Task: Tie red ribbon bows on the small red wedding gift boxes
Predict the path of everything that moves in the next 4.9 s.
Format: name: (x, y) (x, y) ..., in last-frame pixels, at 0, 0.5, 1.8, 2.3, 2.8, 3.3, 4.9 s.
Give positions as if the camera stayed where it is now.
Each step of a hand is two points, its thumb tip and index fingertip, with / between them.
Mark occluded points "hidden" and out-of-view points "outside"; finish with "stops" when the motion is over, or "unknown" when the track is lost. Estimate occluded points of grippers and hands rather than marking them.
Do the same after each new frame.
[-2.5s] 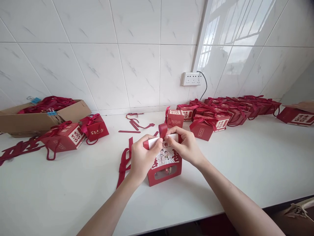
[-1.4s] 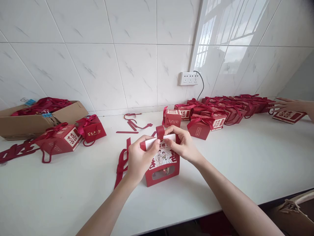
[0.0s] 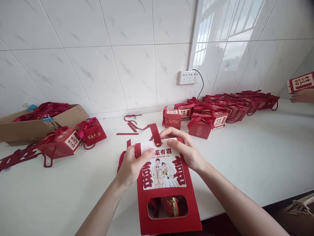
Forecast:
red window gift box with wedding couple picture: (165, 184) (162, 173) (162, 173) (163, 173) (163, 171) (162, 171) hidden
left hand: (154, 147)/(154, 155) (156, 149)/(152, 155) (156, 146)/(154, 149) (157, 145)/(153, 150) (147, 136)/(149, 152) (145, 139)/(156, 145) (297, 199)/(295, 188)
right hand: (165, 139)/(161, 138) (159, 143)/(160, 143) (160, 145)/(159, 147) (161, 139)/(160, 146) (161, 135)/(161, 144) (161, 134)/(160, 144) unknown

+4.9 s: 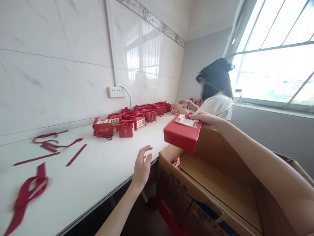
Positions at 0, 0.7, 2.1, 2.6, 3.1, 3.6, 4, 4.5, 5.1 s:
small red gift box with gold emblem and ribbon bow: outside outside outside outside (6, 143) (64, 158) stops
left hand: (151, 152)/(153, 148) (164, 167)/(168, 162) (88, 166)/(97, 163) outside outside (43, 158)/(58, 163) (41, 156)/(61, 161) (49, 154)/(65, 160) (41, 155)/(61, 159)

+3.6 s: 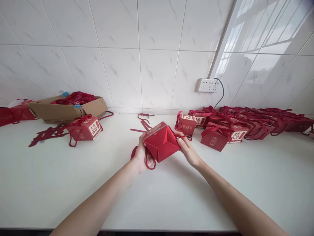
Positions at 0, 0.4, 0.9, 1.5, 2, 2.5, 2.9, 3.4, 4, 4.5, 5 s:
small red gift box with gold emblem and ribbon bow: (161, 142) (161, 143) (164, 145) (161, 141) (150, 133) (152, 132) (152, 132) (153, 133) (160, 135) (178, 165) (180, 169)
left hand: (147, 133)/(154, 142) (147, 131)/(155, 141) (153, 132)/(157, 141) (148, 130)/(155, 139) (134, 127)/(144, 131) (138, 127)/(145, 130) (139, 126)/(145, 131) (139, 128)/(146, 132) (148, 132)/(145, 130) (152, 139)/(156, 133) (166, 148)/(165, 147)
right hand: (177, 136)/(170, 133) (176, 136)/(171, 135) (166, 148)/(168, 140) (186, 132)/(187, 133) (164, 171)/(160, 176) (179, 136)/(174, 145) (171, 148)/(168, 152) (168, 163)/(168, 166) (171, 149)/(172, 153) (186, 128)/(170, 139) (185, 159)/(170, 149)

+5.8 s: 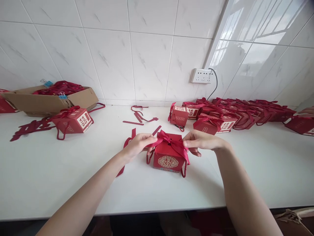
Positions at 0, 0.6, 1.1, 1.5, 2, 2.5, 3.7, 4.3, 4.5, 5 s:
small red gift box with gold emblem and ribbon bow: (169, 153) (159, 148) (163, 146) (161, 148) (160, 148) (160, 146) (163, 145) stops
left hand: (159, 140)/(149, 148) (152, 138)/(146, 144) (157, 151)/(149, 158) (150, 128)/(151, 129) (151, 129)/(148, 135) (150, 132)/(144, 140) (156, 135)/(151, 142) (154, 133)/(149, 140) stops
right hand: (182, 146)/(194, 150) (169, 127)/(175, 139) (170, 126)/(177, 136) (169, 126)/(175, 136) (167, 130)/(168, 139) (168, 130)/(171, 137) (163, 134)/(159, 134) (164, 136)/(159, 132) (165, 137)/(162, 137) (161, 139)/(168, 142)

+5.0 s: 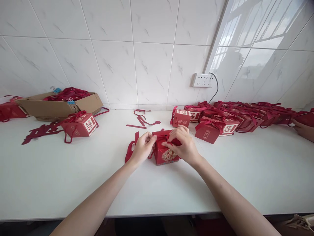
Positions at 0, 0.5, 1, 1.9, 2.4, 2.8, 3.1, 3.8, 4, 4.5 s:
small red gift box with gold emblem and ribbon bow: (167, 148) (167, 149) (166, 150) (167, 151) (166, 152) (166, 151) (167, 150) (161, 153) stops
right hand: (164, 141)/(171, 144) (184, 143)/(178, 149) (166, 138)/(163, 138) (167, 140)/(165, 139) (166, 140)/(164, 140) (169, 142)/(165, 142) (169, 135)/(168, 137) (160, 161)/(161, 161) (163, 167)/(162, 165) (171, 136)/(182, 145)

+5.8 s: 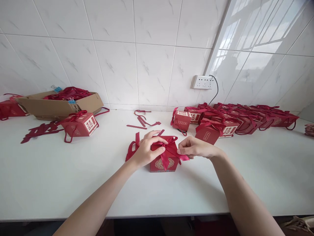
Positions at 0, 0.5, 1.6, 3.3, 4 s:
small red gift box with gold emblem and ribbon bow: (164, 155) (164, 155) (164, 155) (164, 144) (165, 142)
right hand: (176, 154)/(190, 155) (180, 162)/(186, 171) (170, 153)/(183, 165) (172, 140)/(167, 136) (170, 144)/(168, 130)

